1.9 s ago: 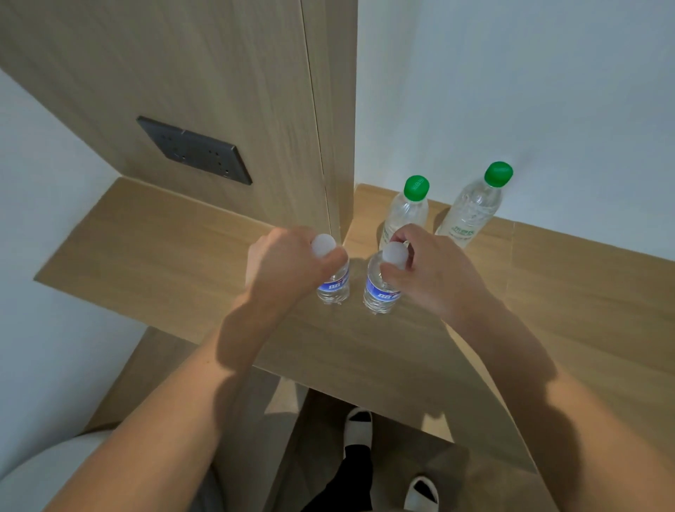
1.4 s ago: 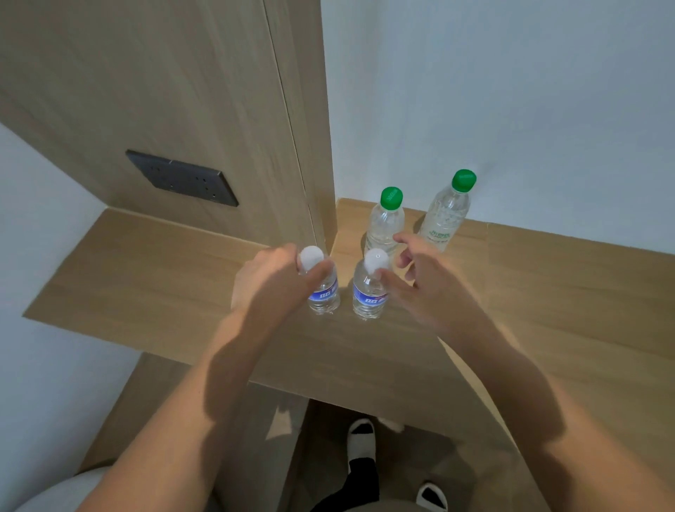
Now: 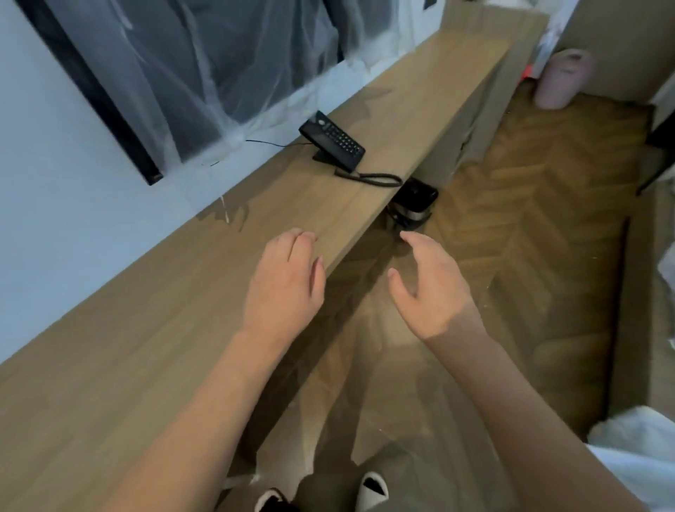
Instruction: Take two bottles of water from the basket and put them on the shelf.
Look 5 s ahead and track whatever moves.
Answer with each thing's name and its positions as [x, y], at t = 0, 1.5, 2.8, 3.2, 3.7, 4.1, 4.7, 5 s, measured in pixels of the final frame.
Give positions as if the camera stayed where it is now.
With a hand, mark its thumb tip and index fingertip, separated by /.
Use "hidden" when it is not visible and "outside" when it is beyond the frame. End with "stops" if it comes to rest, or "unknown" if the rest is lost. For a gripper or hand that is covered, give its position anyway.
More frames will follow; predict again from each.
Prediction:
left hand: [318, 260]/[312, 240] [552, 55]/[552, 46] outside outside outside outside outside outside
right hand: [391, 269]/[401, 234] [589, 67]/[603, 52] [642, 4]/outside outside outside outside outside outside

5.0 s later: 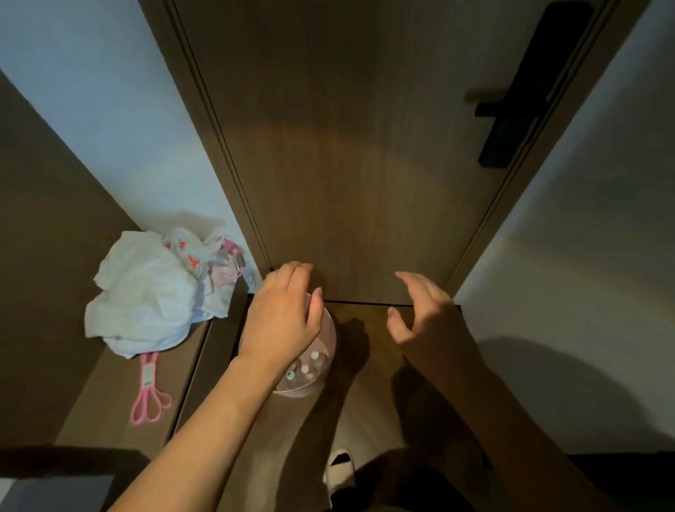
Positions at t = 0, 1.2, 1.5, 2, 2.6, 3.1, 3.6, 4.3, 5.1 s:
red-label water bottle: hidden [306, 370] [306, 370] [306, 370] [305, 364] [275, 313] [239, 278] outside hidden
red-label water bottle: hidden [315, 356] [315, 356] [315, 356] [311, 357] [283, 289] [260, 234] [182, 475] hidden
left hand: [315, 291]/[308, 270] [239, 237]/[226, 236] [246, 267]/[234, 268] [297, 350]/[286, 350] [303, 363]/[302, 363] [277, 307]/[265, 311] [236, 267]/[228, 283] outside unknown
right hand: [392, 307]/[395, 275] [278, 215]/[262, 201] [274, 245]/[257, 237] [308, 334]/[301, 331] [309, 355]/[308, 357] [283, 292]/[272, 285] [250, 236]/[243, 230] [168, 488]/[150, 477] unknown

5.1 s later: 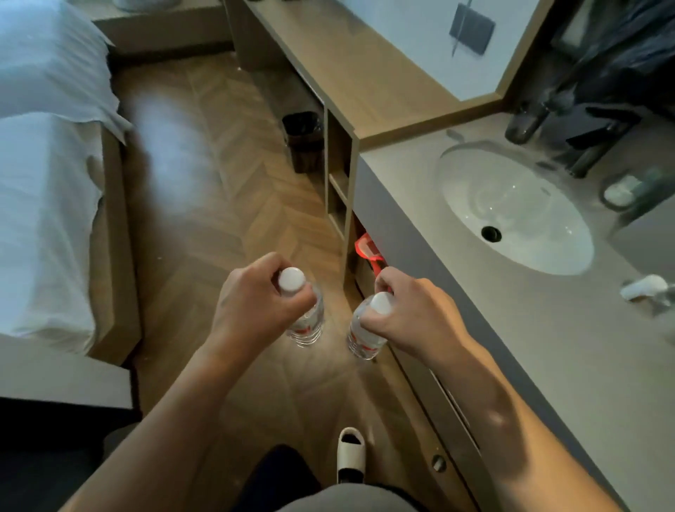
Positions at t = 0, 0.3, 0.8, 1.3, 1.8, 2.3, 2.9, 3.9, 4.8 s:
red-label water bottle: [303, 311] [276, 202] [233, 81] [223, 20] outside outside outside outside outside
red-label water bottle: [369, 327] [332, 221] [273, 98] [260, 40] [240, 0] outside outside outside outside
left hand: [309, 289]/[294, 284] [281, 180]/[268, 177] [239, 66]/[230, 64] [225, 6]/[218, 3] outside outside outside outside outside
right hand: [364, 311]/[381, 298] [324, 201]/[338, 192] [269, 80]/[279, 73] [254, 23]/[261, 19] outside outside outside outside outside

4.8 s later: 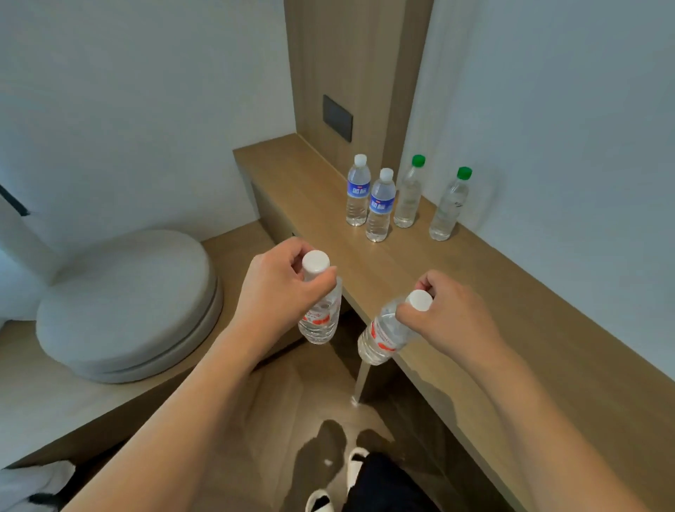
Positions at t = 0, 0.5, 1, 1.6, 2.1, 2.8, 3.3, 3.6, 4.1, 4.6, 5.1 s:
red-label water bottle: [320, 303] [322, 189] [331, 172] [336, 174] [340, 177] [347, 184] hidden hidden hidden hidden hidden
red-label water bottle: [390, 330] [376, 245] [364, 228] [365, 224] [365, 227] [365, 227] hidden hidden hidden hidden hidden
left hand: [336, 269]/[322, 261] [332, 179]/[324, 176] [341, 174]/[333, 171] [347, 176]/[341, 175] [357, 168]/[363, 154] [489, 288]/[512, 277] outside unknown
right hand: [396, 309]/[415, 302] [372, 220]/[386, 216] [363, 202]/[375, 200] [362, 194]/[374, 193] [379, 190]/[399, 187] [507, 350]/[565, 354] unknown

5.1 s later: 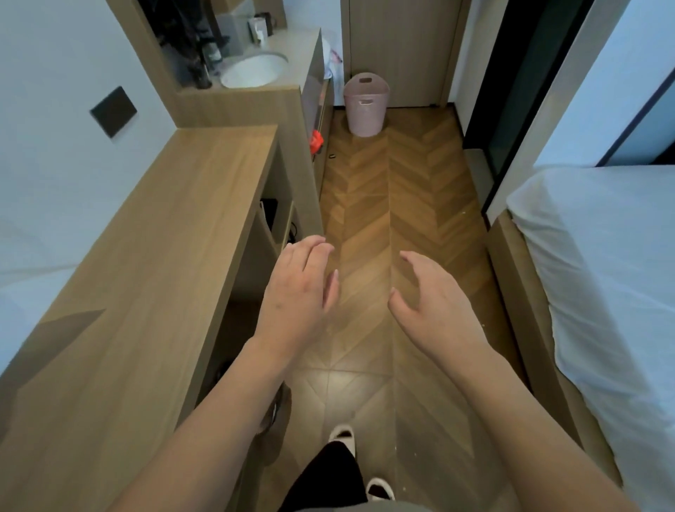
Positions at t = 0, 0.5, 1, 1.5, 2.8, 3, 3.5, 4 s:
left hand: [335, 272]/[330, 251] [349, 123]/[347, 111] [388, 63]/[386, 54] [407, 22]/[407, 16] outside outside outside outside
right hand: [394, 291]/[402, 250] [386, 137]/[394, 113] [418, 67]/[426, 52] [431, 26]/[436, 14] outside outside outside outside

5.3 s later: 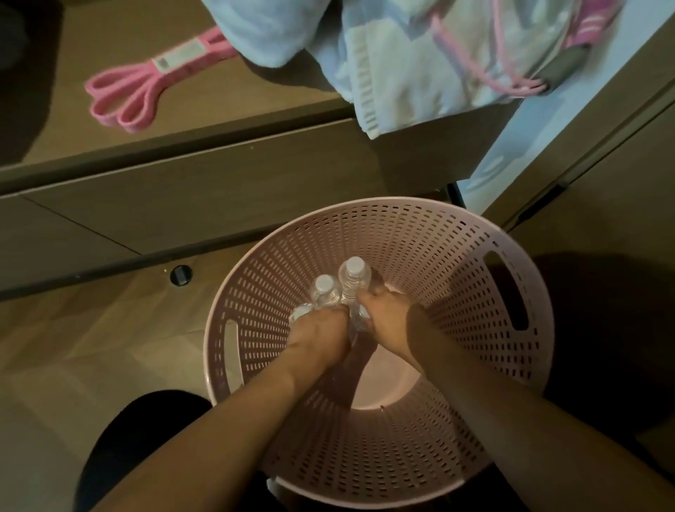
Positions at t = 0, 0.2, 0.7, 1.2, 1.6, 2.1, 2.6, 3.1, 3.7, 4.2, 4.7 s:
blue-label water bottle: [363, 316] [385, 317] hidden hidden hidden hidden hidden hidden hidden hidden hidden
left hand: [347, 327]/[340, 315] [348, 324]/[335, 301] unknown
right hand: [368, 320]/[357, 300] [386, 312]/[379, 282] unknown

